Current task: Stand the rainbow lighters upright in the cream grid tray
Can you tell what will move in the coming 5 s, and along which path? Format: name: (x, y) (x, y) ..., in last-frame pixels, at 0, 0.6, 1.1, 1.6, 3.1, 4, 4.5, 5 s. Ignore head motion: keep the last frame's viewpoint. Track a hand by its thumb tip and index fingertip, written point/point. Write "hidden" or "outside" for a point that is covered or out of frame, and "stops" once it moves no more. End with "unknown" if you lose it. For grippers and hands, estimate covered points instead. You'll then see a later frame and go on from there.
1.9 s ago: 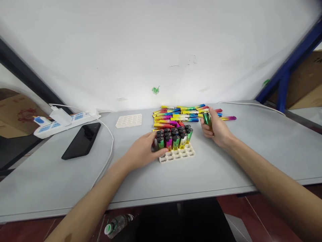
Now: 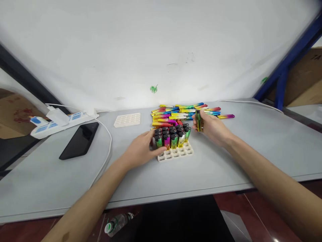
cream grid tray: (175, 152) (172, 142) stops
green-gold lighter: (199, 122) (185, 128) stops
left hand: (165, 148)/(160, 136) (164, 138)/(158, 131) (152, 116)/(157, 121) (154, 129)/(162, 127) stops
right hand: (199, 110)/(195, 120) (187, 125)/(190, 125) (186, 129)/(186, 122) (188, 126)/(188, 122) (205, 120)/(205, 117) unknown

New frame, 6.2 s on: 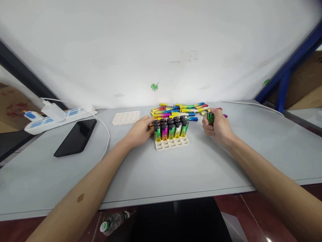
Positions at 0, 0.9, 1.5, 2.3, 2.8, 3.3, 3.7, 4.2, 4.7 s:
green-gold lighter: (210, 119) (211, 117) (157, 137) stops
red-gold lighter: (151, 125) (151, 125) (152, 125) (153, 110) (166, 113) (205, 106) (197, 113) (194, 115) (192, 115)
left hand: (154, 128)/(159, 126) (153, 128)/(159, 127) (154, 128)/(156, 128) (152, 114)/(151, 111) (155, 114)/(160, 108) (152, 127)/(156, 126) (152, 129)/(154, 131) stops
right hand: (209, 107)/(210, 122) (210, 106)/(205, 118) (159, 142)/(162, 138) (166, 122)/(167, 117) (171, 115)/(170, 111) (209, 93)/(200, 100) (195, 100)/(198, 105) (195, 101)/(191, 116) (191, 102)/(186, 115)

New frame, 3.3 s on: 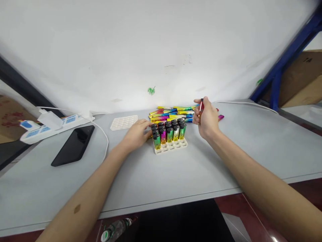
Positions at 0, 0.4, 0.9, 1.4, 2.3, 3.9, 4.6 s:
red-gold lighter: (201, 108) (194, 115) (191, 117) (189, 117) (191, 116) hidden (191, 115)
left hand: (151, 131)/(155, 129) (151, 133)/(153, 135) stops
right hand: (205, 95)/(197, 103) (191, 102)/(195, 107) (192, 103)/(188, 118) (188, 105)/(183, 118) (190, 106)/(193, 119) unknown

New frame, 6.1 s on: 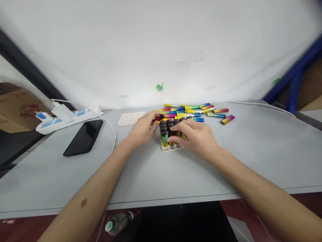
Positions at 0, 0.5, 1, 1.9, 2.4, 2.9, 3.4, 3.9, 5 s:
red-gold lighter: (157, 119) (160, 113) (170, 117) (209, 112) (203, 118) (207, 113) (204, 115) (204, 115) (205, 113)
left hand: (157, 121)/(162, 116) (156, 119)/(161, 112) (161, 118)/(167, 115) (157, 128)/(165, 127) (159, 130)/(161, 132) (159, 130)/(160, 131) (159, 131)/(160, 131) (159, 131)/(160, 131) (156, 129)/(161, 125)
right hand: (168, 137)/(174, 133) (173, 130)/(174, 124) (178, 123)/(178, 117) (215, 95)/(210, 102) (202, 103)/(199, 103) (215, 96)/(200, 115) (203, 104)/(200, 110) (205, 100)/(197, 111) (209, 100)/(196, 109)

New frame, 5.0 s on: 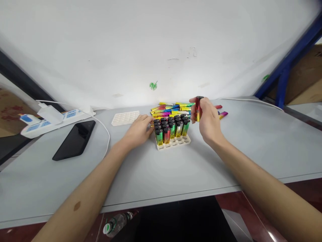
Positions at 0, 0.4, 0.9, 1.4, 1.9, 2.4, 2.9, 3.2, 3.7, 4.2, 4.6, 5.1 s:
cream grid tray: (173, 142) (173, 142) (173, 142) (173, 142) (173, 142) (173, 142) (173, 142) (173, 142) (169, 142) (156, 140) (158, 140) (163, 142)
green-gold lighter: (186, 128) (186, 128) (186, 128) (186, 128) (186, 128) (186, 128) (186, 128) (186, 128) (183, 129) (170, 130) (172, 128) (176, 129)
green-gold lighter: (159, 137) (159, 137) (159, 137) (159, 137) (159, 137) (159, 137) (159, 137) (159, 137) (154, 133) (142, 130) (143, 131) (148, 134)
red-gold lighter: (167, 136) (167, 136) (167, 136) (167, 136) (167, 136) (167, 136) (167, 136) (167, 136) (162, 134) (149, 131) (150, 132) (155, 134)
red-gold lighter: (198, 110) (190, 116) (173, 133) (173, 134) (172, 134) (173, 134) (173, 134) (173, 134) (170, 134) (155, 132) (158, 132) (163, 134)
red-gold lighter: hidden hidden hidden hidden (157, 116) (161, 114) (168, 115) (179, 106) (204, 114) (200, 112) (192, 117) (194, 116)
left hand: (151, 129)/(156, 124) (153, 130)/(157, 130) (154, 126)/(154, 131) (152, 118)/(155, 121) (150, 112)/(150, 114) (151, 108)/(151, 110) (158, 111)/(157, 112) (166, 123)/(162, 109) (164, 140)/(163, 118) (151, 135)/(152, 119) (155, 137)/(153, 124) (160, 140)/(159, 125)
right hand: (201, 96)/(189, 107) (185, 110)/(188, 108) (169, 135)/(174, 127) (170, 131)/(178, 127) (171, 131)/(176, 128) (178, 119)/(177, 116) (176, 120)/(175, 115) (185, 109)/(188, 104) (203, 100)/(200, 102) (203, 96)/(196, 115) (191, 105)/(193, 123) (197, 98)/(191, 112)

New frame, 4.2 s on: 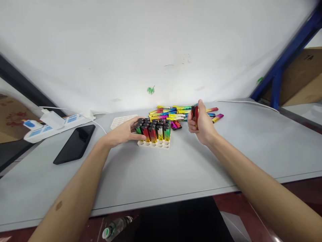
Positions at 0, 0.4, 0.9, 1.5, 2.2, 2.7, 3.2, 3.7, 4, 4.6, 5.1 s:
cream grid tray: (154, 143) (156, 143) (161, 144) (161, 144) (161, 144) (160, 144) (160, 145) (161, 145) (161, 145) (161, 146) (168, 145)
green-gold lighter: (139, 133) (140, 134) (145, 137) (145, 137) (145, 137) (145, 137) (145, 137) (145, 137) (145, 137) (145, 137) hidden
red-gold lighter: (146, 134) (148, 135) (152, 137) (152, 137) (152, 137) (152, 137) (152, 137) (152, 137) (152, 137) (152, 137) hidden
red-gold lighter: (153, 134) (155, 135) (159, 137) stops
red-gold lighter: (195, 115) (189, 120) (190, 119) (189, 120) (190, 120) (189, 120) (190, 120) (187, 122) (180, 129) (166, 136) (167, 136)
left hand: (149, 137)/(150, 122) (152, 140)/(151, 127) (158, 143)/(156, 128) (158, 142)/(156, 128) (158, 142)/(156, 128) (159, 142)/(157, 126) (162, 140)/(157, 120) (161, 139)/(157, 123) (161, 139)/(157, 123) (165, 143)/(163, 121) (169, 141)/(175, 125)
right hand: (197, 99)/(192, 118) (187, 108)/(189, 125) (191, 101)/(187, 115) (193, 102)/(187, 121) (190, 106)/(191, 123) (187, 109)/(190, 125) (188, 110)/(190, 125) (183, 109)/(186, 120) (181, 116)/(184, 123) (166, 138)/(171, 134) (190, 108)/(191, 113)

